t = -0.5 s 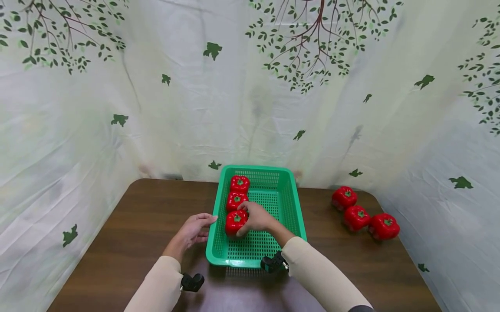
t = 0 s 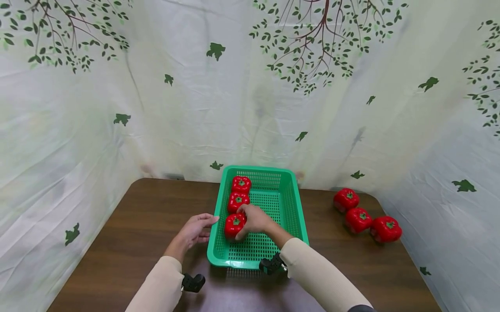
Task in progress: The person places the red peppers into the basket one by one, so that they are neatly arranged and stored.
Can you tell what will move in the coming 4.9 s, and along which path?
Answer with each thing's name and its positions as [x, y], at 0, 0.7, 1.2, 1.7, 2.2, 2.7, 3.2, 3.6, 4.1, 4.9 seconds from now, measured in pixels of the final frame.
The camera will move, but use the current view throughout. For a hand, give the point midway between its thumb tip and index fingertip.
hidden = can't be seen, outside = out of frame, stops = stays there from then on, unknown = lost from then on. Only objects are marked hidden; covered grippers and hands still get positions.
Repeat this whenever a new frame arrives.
right hand: [229, 225] [227, 228] [229, 228] [243, 217] [266, 207] [282, 204] [314, 202] [343, 199] [375, 202] [385, 220]

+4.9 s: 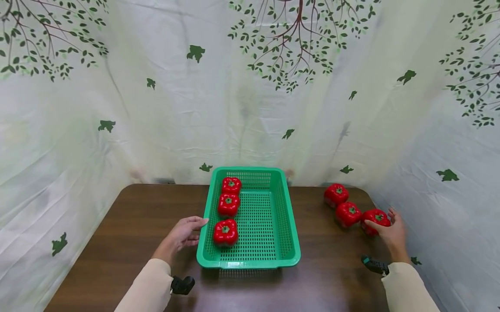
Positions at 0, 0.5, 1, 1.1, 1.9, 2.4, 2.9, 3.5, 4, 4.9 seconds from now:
red bell pepper: [376, 222] [375, 222] [377, 224] [377, 225] [390, 228] [388, 220] [380, 215] [363, 210] [349, 203] [322, 194]
right hand: [372, 213] [374, 220] [376, 223] [377, 223] [391, 224] [390, 218] [380, 213] [362, 206] [348, 200] [321, 191]

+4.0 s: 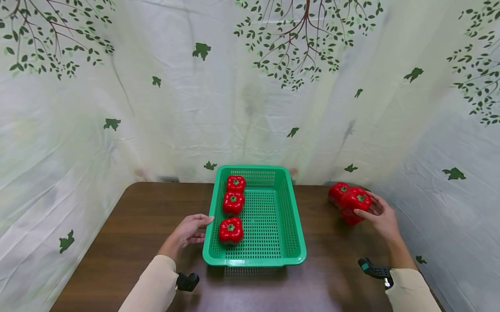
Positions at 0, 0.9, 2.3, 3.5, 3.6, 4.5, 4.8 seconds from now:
red bell pepper: [356, 201] [328, 192] [292, 182] [270, 183] [268, 183] [260, 186] [259, 187]
right hand: [354, 199] [326, 190] [290, 180] [267, 180] [265, 181] [256, 183] [255, 185]

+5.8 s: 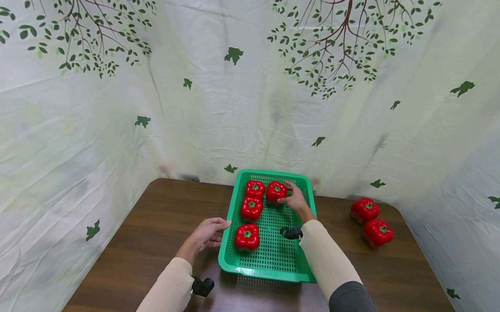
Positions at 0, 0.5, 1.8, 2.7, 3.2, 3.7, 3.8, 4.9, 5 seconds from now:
right hand: [274, 190] [276, 186] [308, 195] [365, 210] [379, 218] [377, 228] [376, 229] [375, 232] [373, 232]

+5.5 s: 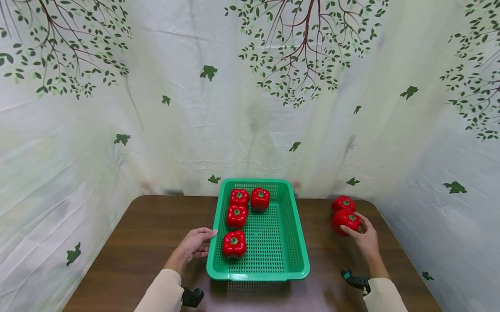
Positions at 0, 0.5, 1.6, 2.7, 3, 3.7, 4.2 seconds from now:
red bell pepper: [345, 222] [331, 215] [300, 206] [273, 209] [270, 210] [264, 212] [263, 214]
right hand: [343, 218] [328, 209] [294, 202] [267, 205] [264, 206] [260, 209] [257, 212]

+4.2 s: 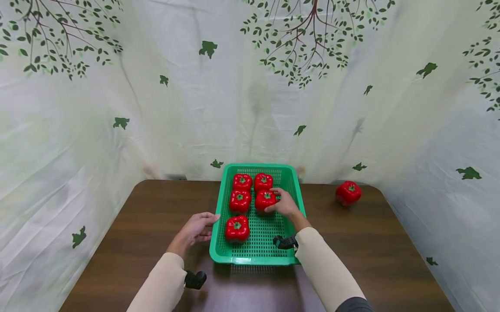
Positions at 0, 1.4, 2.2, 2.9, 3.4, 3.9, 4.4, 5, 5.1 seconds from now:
red bell pepper: [348, 193] [348, 193] [348, 193] [349, 191] [349, 191] [344, 193] [338, 197] [329, 195] [327, 195]
right hand: [260, 198] [285, 190] [333, 188] [348, 187] [344, 190] [340, 190] [333, 193] [325, 190] [324, 189]

